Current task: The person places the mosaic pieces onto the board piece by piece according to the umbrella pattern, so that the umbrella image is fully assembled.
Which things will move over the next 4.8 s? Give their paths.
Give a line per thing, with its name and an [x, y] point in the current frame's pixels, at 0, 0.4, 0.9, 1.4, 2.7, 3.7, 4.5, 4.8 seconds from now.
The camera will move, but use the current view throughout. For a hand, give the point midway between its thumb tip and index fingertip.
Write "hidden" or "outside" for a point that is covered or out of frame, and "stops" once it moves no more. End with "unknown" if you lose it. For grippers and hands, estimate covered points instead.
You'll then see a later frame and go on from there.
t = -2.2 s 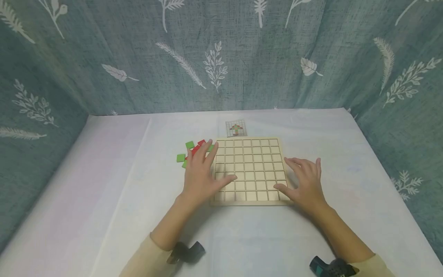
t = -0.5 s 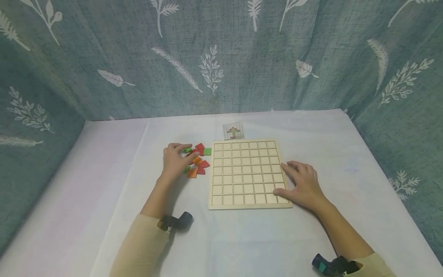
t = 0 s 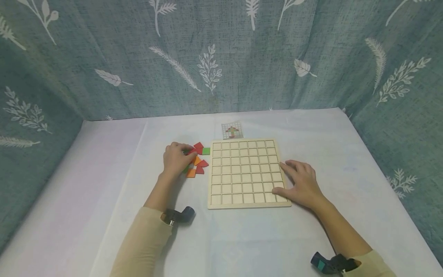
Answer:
red triangle tile: [192, 150] [193, 149] [201, 143] [214, 139] [245, 151] stops
left hand: [189, 152] [189, 150] [197, 144] [209, 140] [240, 150] [237, 151] [238, 152] [234, 152]

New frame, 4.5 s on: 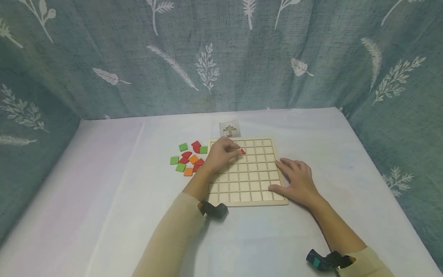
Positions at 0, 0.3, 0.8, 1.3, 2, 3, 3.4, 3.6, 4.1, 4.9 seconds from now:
red quarter-circle tile: [200, 162] [200, 162] hidden hidden [201, 161] [200, 160] [209, 157] [214, 154] [228, 153] [233, 158]
left hand: [235, 151] [231, 151] [218, 149] [201, 157] [196, 161] [197, 160] [206, 157] [212, 155] [225, 154] [230, 158]

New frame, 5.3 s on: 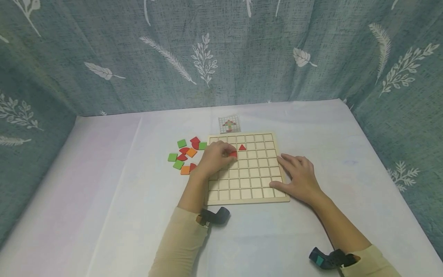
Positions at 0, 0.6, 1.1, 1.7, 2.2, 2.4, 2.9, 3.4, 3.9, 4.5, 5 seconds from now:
red quarter-circle tile: [192, 167] [192, 167] [192, 167] [192, 167] [193, 167] [193, 167] [194, 168] [195, 166] [208, 161] [229, 154] [242, 152]
left hand: [230, 154] [220, 148] [208, 148] [191, 156] [191, 166] [192, 167] [190, 168] [189, 167] [202, 162] [223, 154] [236, 153]

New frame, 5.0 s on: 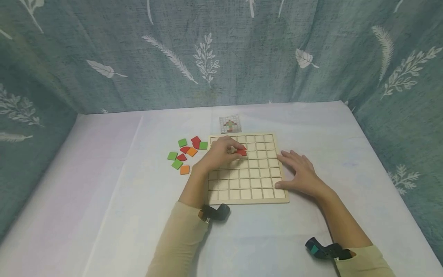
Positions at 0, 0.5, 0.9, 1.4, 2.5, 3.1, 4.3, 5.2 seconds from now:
red quarter-circle tile: [242, 152] [252, 155] stops
red quarter-circle tile: [182, 158] [182, 158] [182, 158] [182, 158] [182, 158] [182, 157] [190, 153] [219, 157]
left hand: [237, 153] [247, 155] [248, 155] [240, 152] [188, 152] [181, 158] [188, 156] [216, 160]

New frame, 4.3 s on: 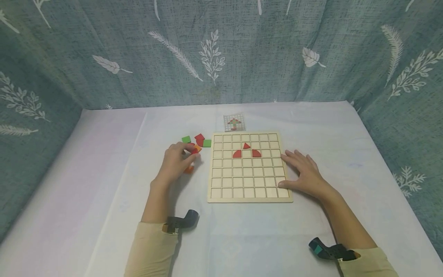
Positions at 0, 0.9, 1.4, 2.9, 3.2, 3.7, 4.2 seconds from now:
red quarter-circle tile: [195, 151] [223, 156] [228, 161] stops
left hand: [192, 154] [221, 158] [226, 162] [202, 148] [194, 144] [188, 146] [185, 150]

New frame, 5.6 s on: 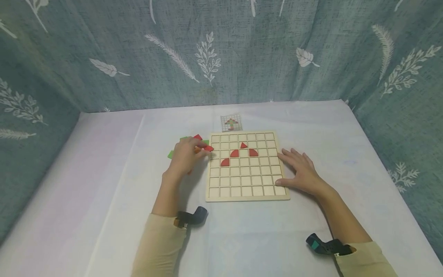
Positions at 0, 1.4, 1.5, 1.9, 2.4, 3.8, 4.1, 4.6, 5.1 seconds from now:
red quarter-circle tile: [208, 148] [262, 157] [263, 158] stops
left hand: [203, 150] [256, 157] [258, 159] [259, 161] [257, 158] [236, 144] [227, 145] [202, 145] [195, 143]

